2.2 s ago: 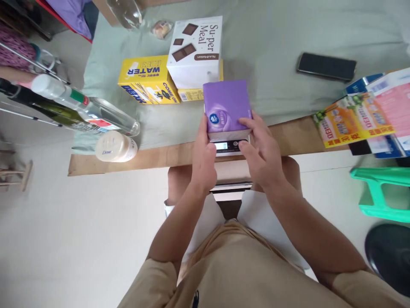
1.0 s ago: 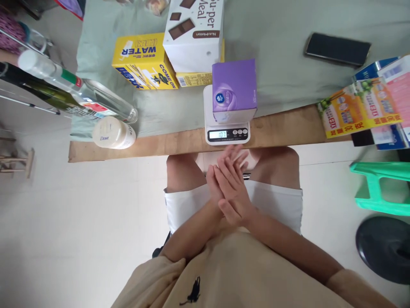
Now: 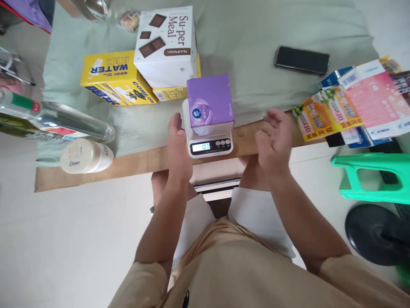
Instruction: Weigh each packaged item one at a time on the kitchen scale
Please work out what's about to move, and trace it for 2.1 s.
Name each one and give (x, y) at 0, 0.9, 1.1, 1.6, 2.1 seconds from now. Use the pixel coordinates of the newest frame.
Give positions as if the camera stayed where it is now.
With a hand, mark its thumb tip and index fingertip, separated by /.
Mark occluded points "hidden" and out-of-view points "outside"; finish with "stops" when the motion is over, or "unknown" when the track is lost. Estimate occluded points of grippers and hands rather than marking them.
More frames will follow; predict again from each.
purple tissue pack: (210, 104) (210, 104) (210, 104) (213, 105) (294, 116)
left hand: (178, 128)/(178, 112) (168, 147)/(172, 124) (172, 137)/(174, 117) (195, 130)/(197, 113) (296, 144)/(278, 123)
right hand: (258, 137)/(269, 114) (324, 115)/(347, 108) (308, 123)/(343, 105) (223, 135)/(228, 107) (303, 143)/(310, 125)

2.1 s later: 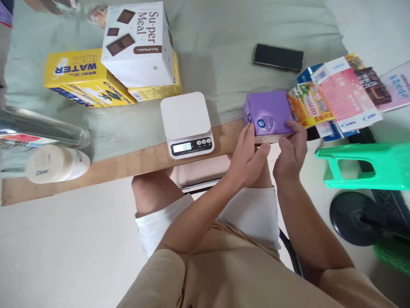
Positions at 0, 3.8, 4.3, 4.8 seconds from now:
right hand: (278, 140)/(285, 122) (185, 217)/(176, 189) (204, 205)/(189, 177) (220, 137)/(224, 108)

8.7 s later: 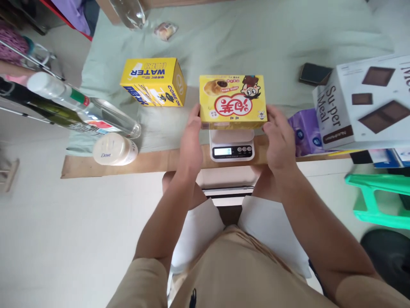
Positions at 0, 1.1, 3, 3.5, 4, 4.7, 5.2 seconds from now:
yellow cream puff box: (233, 100) (383, 82) stops
yellow WATER box: (154, 82) (154, 82) (154, 82) (160, 75) (169, 66) (240, 108) (239, 110)
left hand: (195, 117)/(201, 105) (233, 196)/(249, 174) (264, 128)/(255, 110) unknown
right hand: (262, 125)/(261, 107) (234, 209)/(234, 179) outside (174, 90)/(177, 73) (197, 71)/(189, 64) (268, 119)/(262, 100) (247, 208)/(255, 173)

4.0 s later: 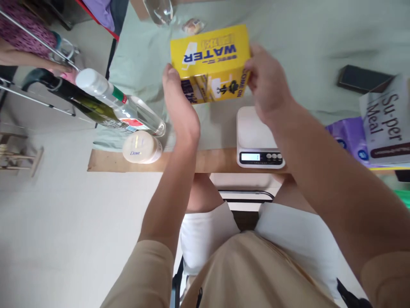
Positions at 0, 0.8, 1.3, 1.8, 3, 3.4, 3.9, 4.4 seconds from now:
yellow WATER box: (211, 63) (288, 112) (287, 113) (287, 113) (325, 56) (327, 68) (325, 71) (333, 71)
left hand: (169, 75)/(177, 63) (244, 119)/(249, 109) (272, 220)/(274, 186) (269, 202)/(260, 199) (295, 25)/(297, 32) (310, 40)/(311, 47) (318, 41)/(311, 48) (328, 42)/(320, 50)
right hand: (242, 69)/(233, 62) (318, 124)/(312, 104) (287, 219)/(300, 183) (293, 209)/(295, 176) (298, 120)/(334, 87) (318, 104)/(327, 89) (350, 136)/(341, 112) (346, 140)/(345, 116)

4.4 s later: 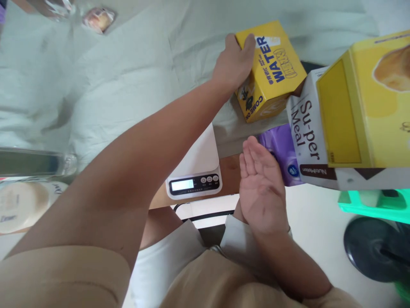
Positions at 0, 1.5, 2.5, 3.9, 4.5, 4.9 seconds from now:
cream Dove jar: (27, 205) (23, 218) (191, 145) stops
left hand: (250, 37)/(243, 47) outside (143, 154)/(164, 141) (94, 288)/(138, 246) (153, 151)/(151, 134) (183, 190)/(164, 126)
right hand: (261, 180)/(257, 146) (32, 234)/(39, 193) (211, 163)/(205, 141) (234, 235)/(238, 209) (227, 207)/(231, 181) (199, 153)/(198, 116)

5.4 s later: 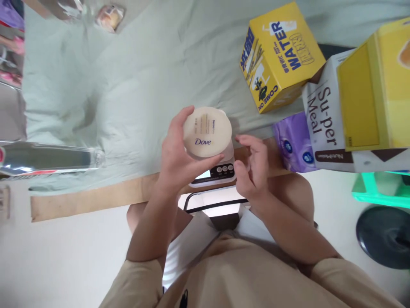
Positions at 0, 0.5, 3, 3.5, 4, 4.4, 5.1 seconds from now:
cream Dove jar: (208, 133) (255, 110) (264, 122) stops
clear bottle with white cap: (42, 158) (42, 158) hidden (217, 113) (201, 111) stops
left hand: (224, 157)/(195, 114) (275, 139)/(253, 88) unknown
right hand: (235, 163)/(237, 143) (264, 185)/(255, 165) unknown

